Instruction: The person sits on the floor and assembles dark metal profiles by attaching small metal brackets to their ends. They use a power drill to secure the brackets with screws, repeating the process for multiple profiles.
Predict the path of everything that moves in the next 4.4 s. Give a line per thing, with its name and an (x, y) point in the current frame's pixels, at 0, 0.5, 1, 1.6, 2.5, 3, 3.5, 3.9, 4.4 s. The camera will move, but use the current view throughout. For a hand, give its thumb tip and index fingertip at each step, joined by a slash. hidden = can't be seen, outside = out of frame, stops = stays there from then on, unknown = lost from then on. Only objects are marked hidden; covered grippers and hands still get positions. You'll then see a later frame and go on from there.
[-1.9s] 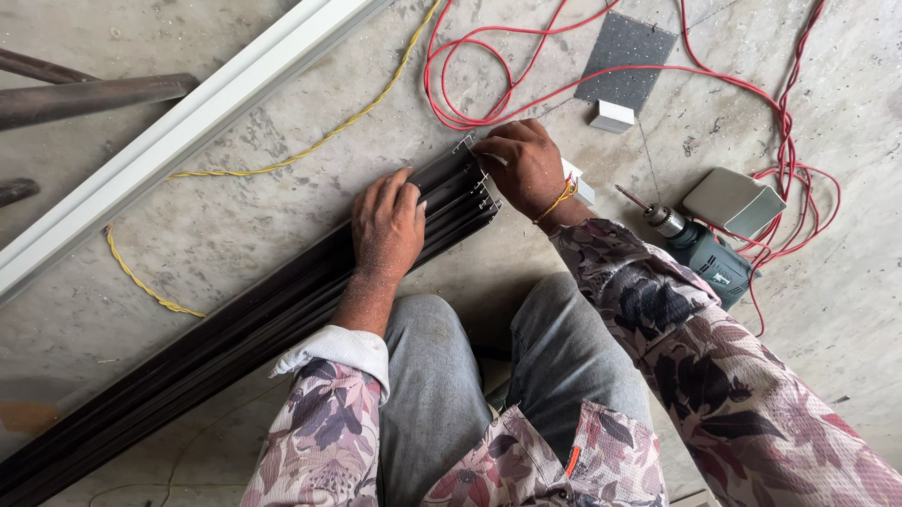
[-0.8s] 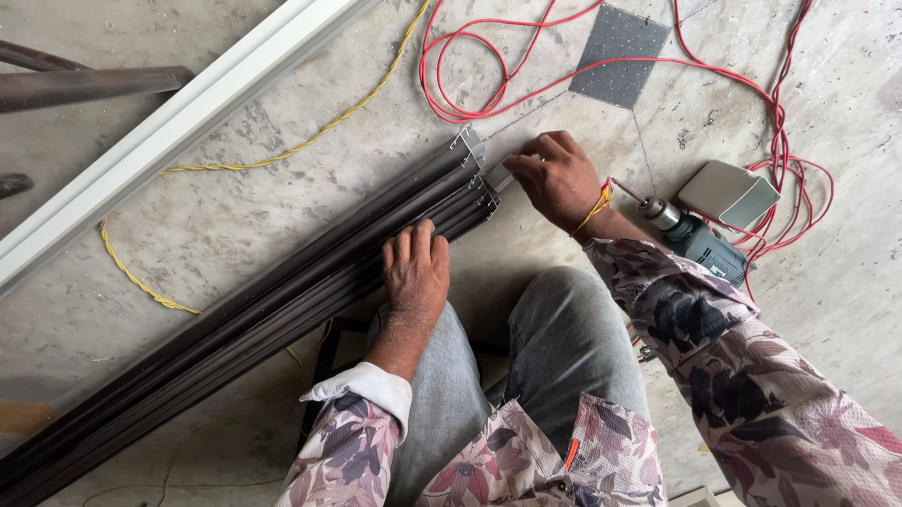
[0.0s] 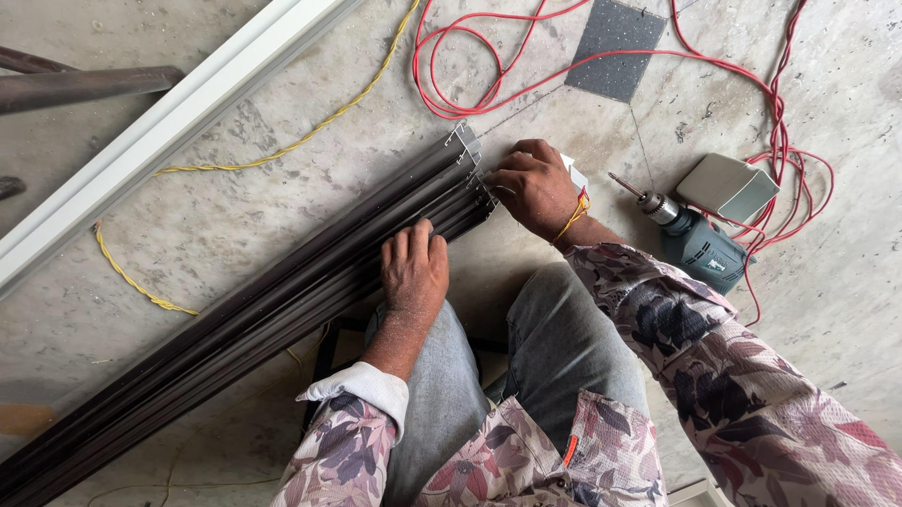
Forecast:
small metal bracket: hidden (583, 171) (588, 199) (519, 200) (496, 184) (493, 196) (492, 197) stops
small metal bracket: (575, 180) (575, 180) (575, 180) (575, 180) (575, 180) (575, 180) (575, 180) (582, 182) (579, 207)
left hand: (431, 246)/(434, 247) (431, 248)/(432, 248) (434, 245)/(436, 245) (436, 240)/(435, 242) (437, 245)/(437, 244) (436, 246)/(438, 244) (434, 247)/(438, 248) (456, 254)/(434, 239) (414, 203)/(403, 183)
right hand: (494, 192)/(487, 182) (566, 163)/(569, 146) (582, 208)/(598, 192) (546, 204)/(560, 205) (489, 176)/(497, 168) (514, 186)/(500, 169) (521, 204)/(502, 173) (575, 189)/(583, 164) (568, 217)/(576, 195)

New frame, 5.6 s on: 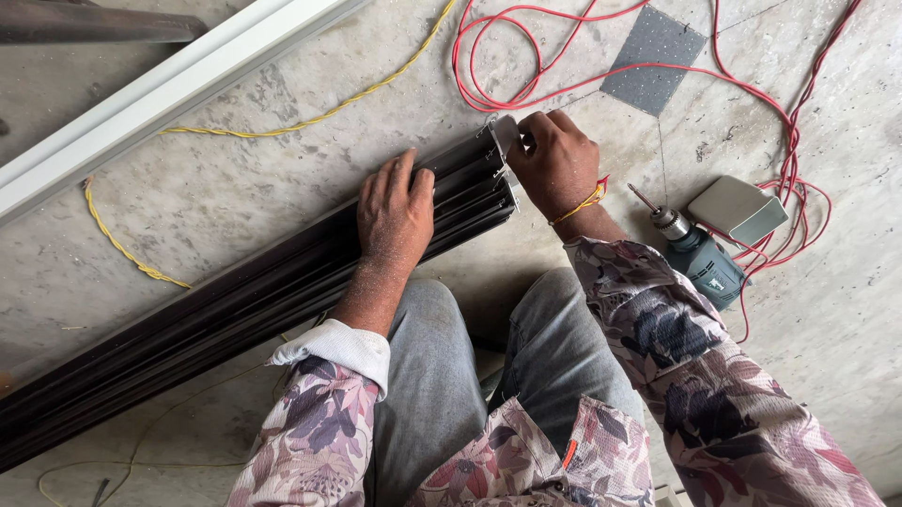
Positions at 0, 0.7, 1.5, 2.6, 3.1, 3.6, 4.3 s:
teal power drill: (703, 262) (703, 262) (703, 262) (703, 262) (703, 262) (703, 262) (687, 274)
grey rectangular container: (736, 210) (736, 210) (736, 210) (725, 203) (744, 181) (738, 161) (755, 161)
left hand: (424, 183)/(421, 175) (422, 180)/(421, 174) (429, 203)/(426, 177) (537, 335)/(537, 311) (682, 270)/(673, 253) (687, 210)/(684, 213) (546, 209)/(568, 196)
right hand: (511, 137)/(525, 136) (511, 156)/(497, 136) (772, 240)/(761, 229) (694, 225)/(705, 208) (721, 196)/(732, 201) (744, 175)/(741, 164) (704, 284)/(695, 288)

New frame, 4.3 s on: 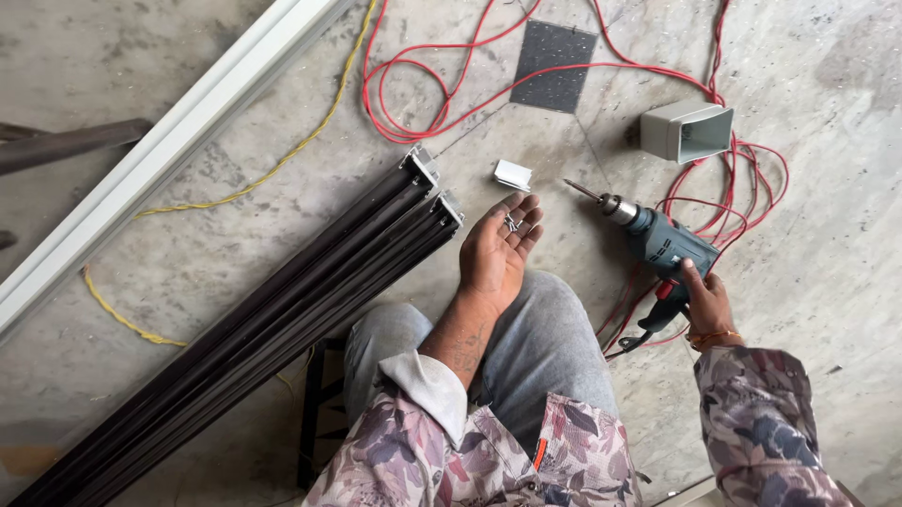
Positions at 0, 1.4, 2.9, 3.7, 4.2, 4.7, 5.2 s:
teal power drill: (674, 249) (652, 326) (604, 303) (544, 298) (537, 301) (519, 310) (510, 298)
handful of small screws: (509, 221) (423, 249) hidden hidden hidden hidden hidden
left hand: (498, 212)/(519, 196) (410, 240)/(425, 245) (441, 213)/(435, 147) (434, 190)/(452, 163) (438, 194)/(454, 171) (439, 200)/(454, 182) (440, 204)/(457, 184)
right hand: (691, 257)/(687, 262) (698, 398)/(675, 325) (619, 379)/(649, 290) (560, 375)/(593, 282) (551, 376)/(578, 285) (541, 388)/(558, 293) (546, 375)/(536, 270)

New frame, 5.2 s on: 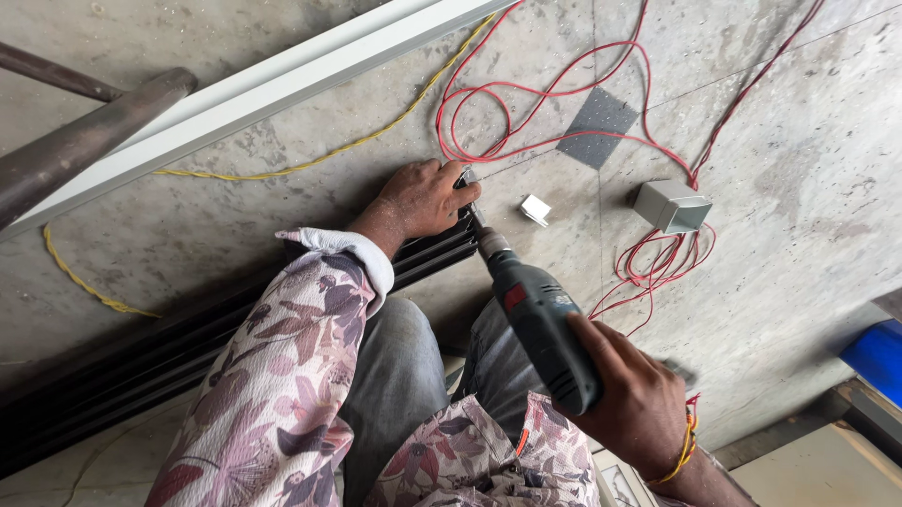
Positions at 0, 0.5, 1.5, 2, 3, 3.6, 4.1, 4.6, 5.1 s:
teal power drill: (538, 324) (599, 351) (588, 363) (578, 371) (576, 353) (574, 312) (567, 306) (549, 310) (545, 313)
left hand: (451, 205)/(472, 191) (459, 197)/(461, 146) (453, 231)/(458, 220) (444, 220)/(458, 212) (430, 205)/(433, 219) (457, 200)/(417, 180) (460, 206)/(419, 181) (460, 211)/(429, 184) (460, 218)/(430, 191)
right hand: (556, 391)/(571, 309) (601, 417)/(645, 352) (589, 425)/(628, 361) (583, 432)/(619, 368) (581, 420)/(618, 355) (583, 382)/(619, 312) (579, 376)/(611, 304) (584, 381)/(588, 303) (581, 385)/(578, 298)

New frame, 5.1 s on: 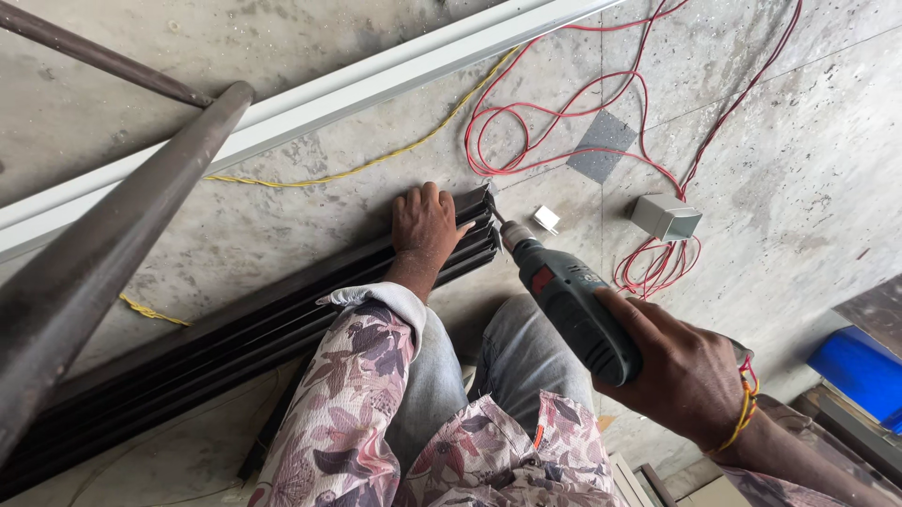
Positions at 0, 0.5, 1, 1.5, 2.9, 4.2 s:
teal power drill: (568, 306) (565, 295) (570, 297) (611, 361) (567, 411) (566, 360)
left hand: (468, 228)/(440, 203) (468, 229)/(441, 203) (467, 212)/(436, 185) (436, 187)/(437, 182) (465, 267)/(472, 272) (472, 249)/(493, 214)
right hand: (603, 370)/(600, 289) (598, 361)/(591, 274) (589, 354)/(593, 278) (617, 424)/(648, 362) (572, 474)/(601, 412) (571, 423)/(602, 362)

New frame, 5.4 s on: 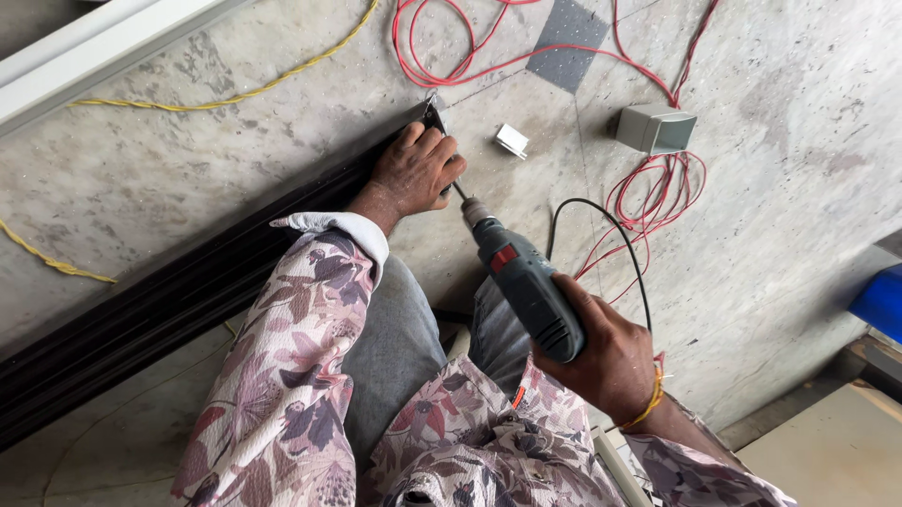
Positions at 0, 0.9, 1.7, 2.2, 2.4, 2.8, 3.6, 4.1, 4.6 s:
teal power drill: (524, 284) (519, 279) (528, 388) (599, 274) (583, 235) (585, 218) (593, 221) (598, 232) (576, 340)
left hand: (441, 193)/(451, 165) (442, 190)/(449, 159) (497, 295)/(505, 308) (424, 206)/(391, 169) (405, 191)/(390, 139) (408, 197)/(396, 160) (408, 200)/(389, 166) (414, 196)/(386, 160) (423, 195)/(427, 182)
right hand: (538, 345)/(556, 273) (543, 342)/(549, 267) (550, 429)/(570, 395) (607, 317)/(604, 289) (586, 271)/(588, 248) (587, 262)/(590, 238) (597, 263)/(600, 231) (603, 280)/(602, 262) (595, 414)/(606, 340)

